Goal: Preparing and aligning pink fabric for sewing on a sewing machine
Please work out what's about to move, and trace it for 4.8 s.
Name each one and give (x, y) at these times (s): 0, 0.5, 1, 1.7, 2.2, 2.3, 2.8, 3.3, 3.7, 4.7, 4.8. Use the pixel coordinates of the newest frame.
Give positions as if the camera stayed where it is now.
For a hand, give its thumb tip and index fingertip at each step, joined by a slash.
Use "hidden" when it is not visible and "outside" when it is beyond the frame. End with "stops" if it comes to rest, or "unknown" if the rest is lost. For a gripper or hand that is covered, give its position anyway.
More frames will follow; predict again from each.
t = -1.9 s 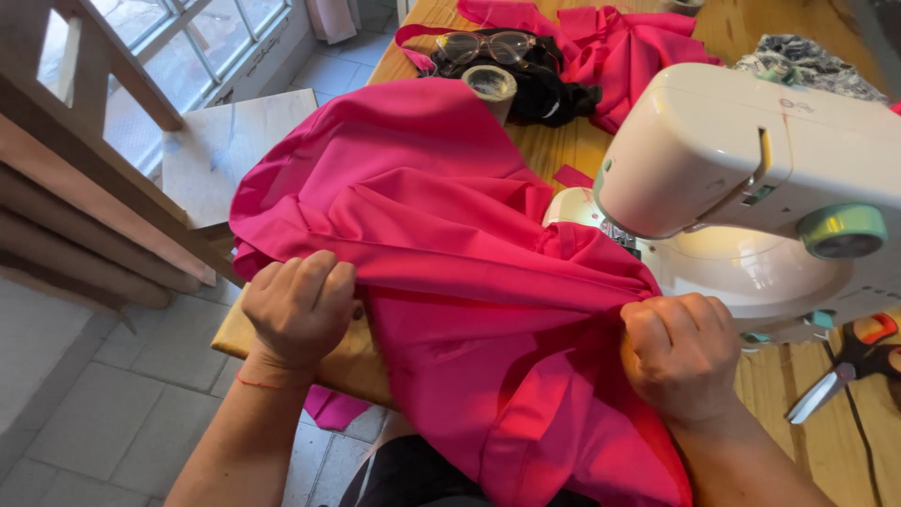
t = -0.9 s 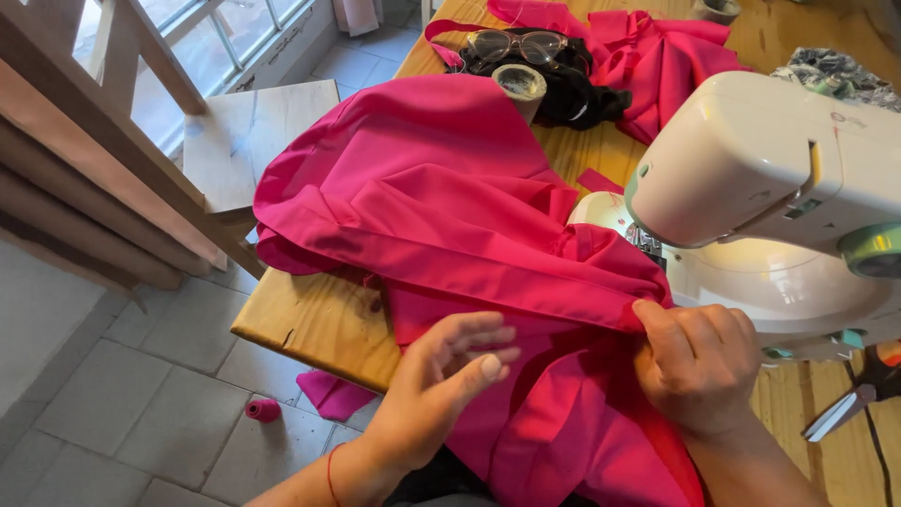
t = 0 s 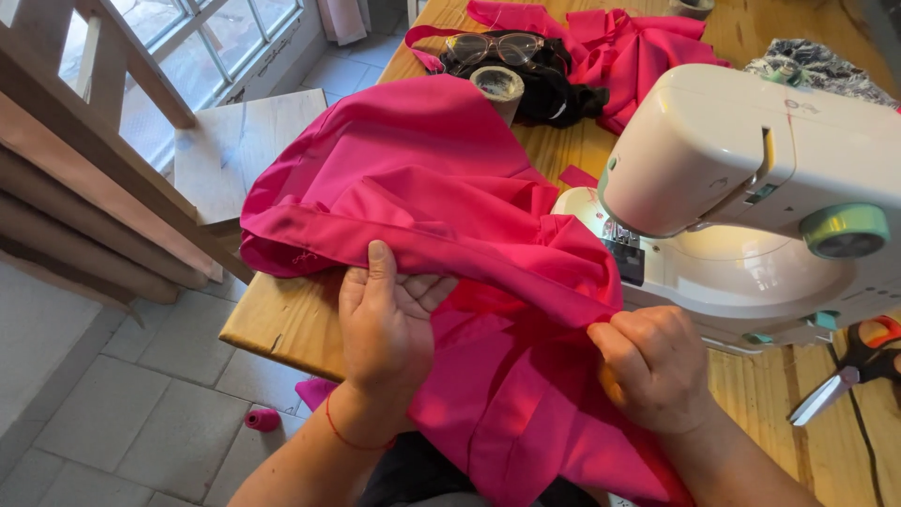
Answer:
large pink fabric garment: (458, 261) (455, 258) (462, 260) (460, 260) (456, 249) (457, 249) (464, 247) (461, 239) (463, 232) (472, 281) (472, 281)
left hand: (375, 247)/(388, 261) (380, 231)/(380, 222) (506, 296)/(517, 289) (514, 305)/(511, 353) (508, 290)/(496, 288) (498, 282)/(472, 317) (529, 309)/(520, 285) (513, 300)/(479, 272) (508, 306)/(497, 280) (302, 195)/(319, 212) (306, 187)/(319, 194)
right hand: (621, 331)/(594, 328) (602, 333)/(584, 330) (608, 334)/(587, 332) (617, 330)/(606, 303) (573, 287)/(552, 257) (584, 278)/(558, 239) (573, 258)/(567, 276) (557, 315)/(521, 289) (546, 293)/(545, 271) (651, 231)/(666, 227) (656, 233)/(668, 228)

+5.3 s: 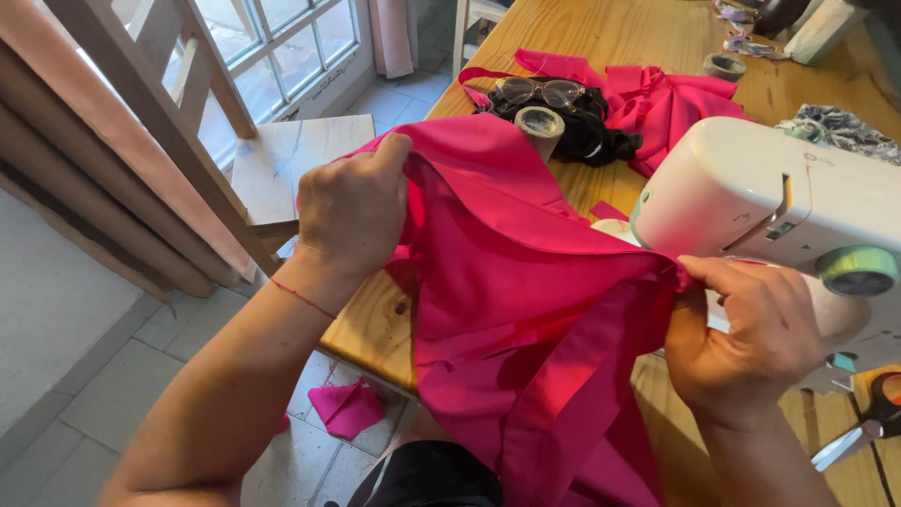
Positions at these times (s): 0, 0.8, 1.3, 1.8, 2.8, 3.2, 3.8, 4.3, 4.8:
large pink fabric garment: (518, 289) (576, 308) (565, 317) (550, 320) (544, 312) (511, 317) (508, 316) (496, 316) (504, 320)
left hand: (387, 162)/(394, 170) (474, 202)/(463, 197) (465, 221)/(449, 243) (498, 263)/(477, 282) (483, 223)/(480, 203) (452, 353)/(463, 336) (466, 366)/(455, 371) outside/(522, 375) (501, 413)/(493, 365)
right hand: (696, 265)/(689, 260) (781, 290)/(787, 307) (771, 315)/(800, 321) (736, 329)/(761, 338) (745, 331)/(773, 334) (700, 452)/(682, 434) (698, 451)/(664, 431) outside/(608, 397) (647, 451)/(647, 407)

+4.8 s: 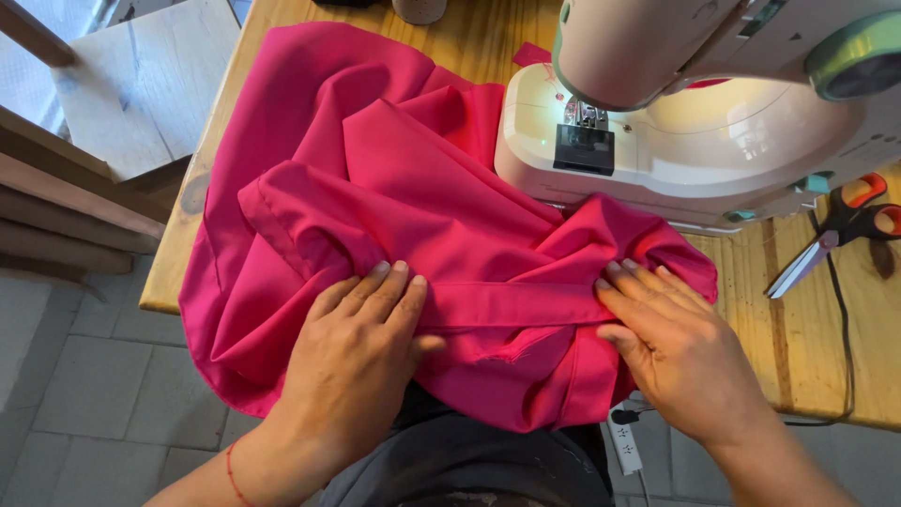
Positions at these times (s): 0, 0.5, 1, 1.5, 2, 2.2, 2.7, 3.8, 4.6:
left hand: (441, 338)/(422, 288) (473, 324)/(479, 284) (471, 330)/(487, 299) (463, 339)/(481, 336) (457, 334)/(477, 323) (468, 329)/(452, 329) (472, 328)/(446, 332) (467, 332)/(473, 336) (476, 332)/(467, 325)
right hand: (602, 333)/(598, 285) (541, 324)/(541, 277) (546, 340)/(549, 294) (556, 350)/(545, 327) (562, 345)/(560, 334) (562, 331)/(569, 342) (557, 335)/(566, 339) (565, 323)/(594, 329) (581, 326)/(597, 332)

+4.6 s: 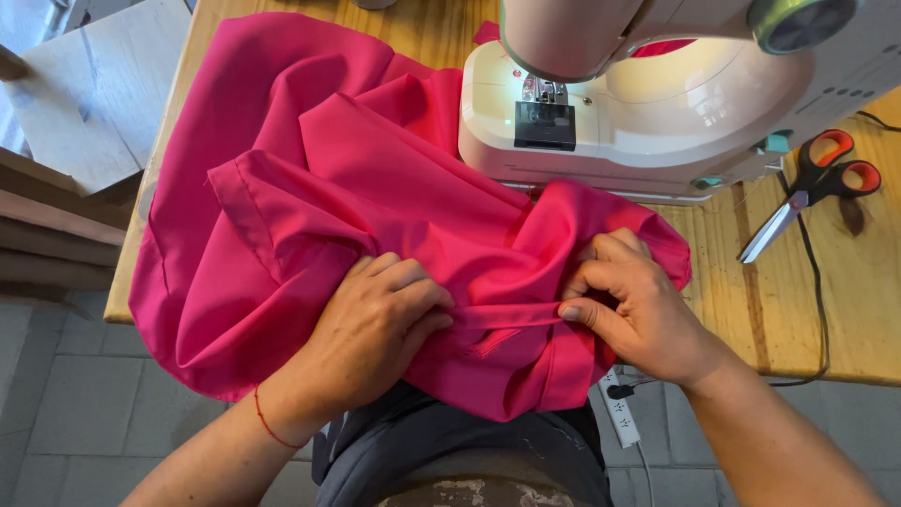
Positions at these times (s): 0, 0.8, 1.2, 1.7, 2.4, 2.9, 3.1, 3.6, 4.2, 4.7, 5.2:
left hand: (452, 320)/(442, 314) (432, 307)/(440, 306) (440, 330)/(446, 327) (446, 352)/(457, 339) (439, 339)/(441, 335) (418, 327)/(437, 329) (444, 318)/(427, 332) (438, 321)/(414, 332) (419, 318)/(405, 306) (386, 254)/(372, 254) (331, 274)/(298, 156)
right hand: (557, 306)/(575, 310) (563, 319)/(592, 310) (544, 325)/(551, 313) (556, 342)/(536, 333) (562, 329)/(543, 326) (538, 315)/(564, 328) (536, 315)/(552, 323) (536, 318)/(559, 325) (548, 304)/(564, 313) (570, 291)/(586, 279) (582, 291)/(595, 262)

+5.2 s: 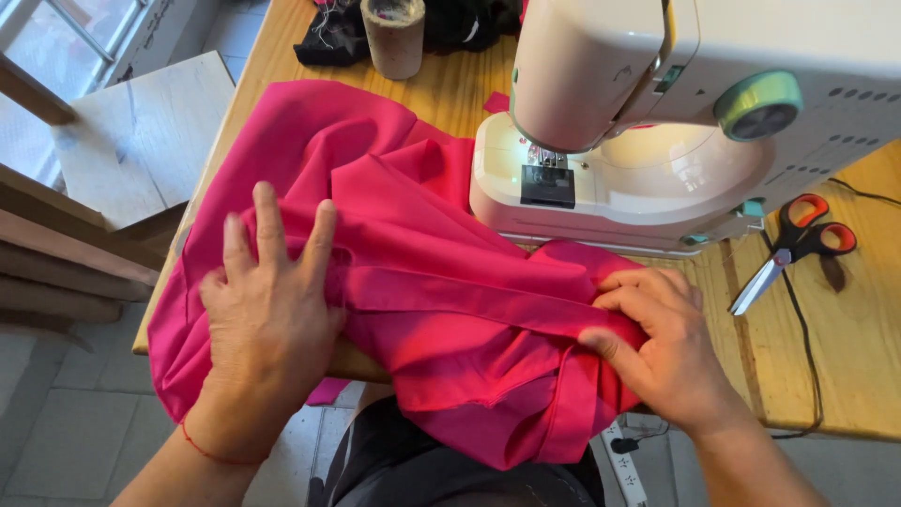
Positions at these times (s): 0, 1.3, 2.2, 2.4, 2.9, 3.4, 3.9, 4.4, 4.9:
large pink fabric garment: (408, 275) (412, 220) (397, 234) (395, 230) (394, 232) (397, 229) (396, 228) (397, 226) (419, 230)
left hand: (346, 314)/(326, 206) (517, 374)/(477, 327) (517, 357)/(516, 356) (499, 295)/(482, 315) (495, 293)/(453, 335) (488, 292)/(471, 327) (485, 287)/(452, 324) (516, 345)/(472, 337) (465, 342)/(448, 338)
right hand: (582, 337)/(593, 310) (554, 254)/(549, 227) (518, 263)/(521, 248) (516, 267)/(504, 250) (522, 316)/(529, 298) (516, 311)/(523, 314) (601, 266)/(587, 246) (537, 321)/(514, 261) (604, 249)/(598, 254)

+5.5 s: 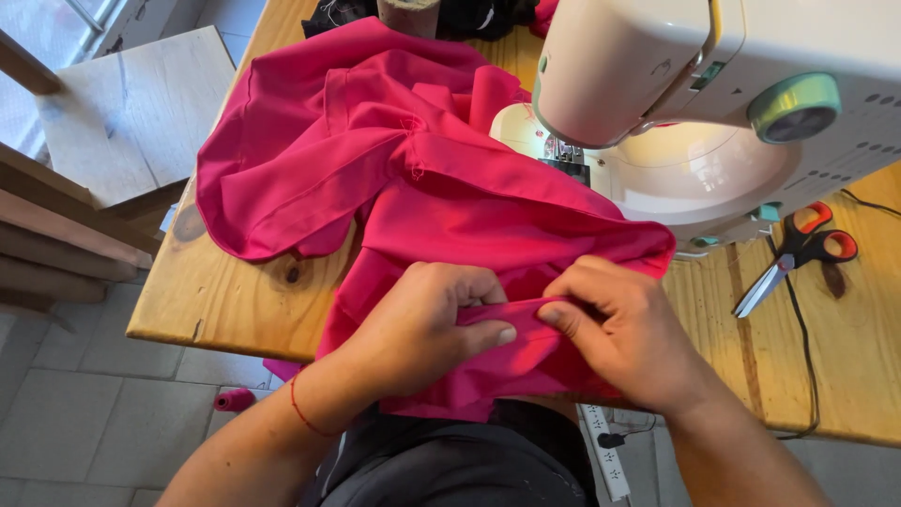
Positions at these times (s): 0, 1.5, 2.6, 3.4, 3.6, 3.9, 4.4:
left hand: (510, 334)/(487, 330) (464, 319)/(440, 320) (496, 315)/(495, 310) (501, 321)/(506, 305) (504, 323)/(511, 315) stops
right hand: (541, 304)/(549, 315) (601, 273)/(599, 276) (511, 314)/(515, 300) (526, 308)/(527, 303) (521, 311)/(515, 304) (523, 311)/(522, 306) (529, 307)/(525, 306)

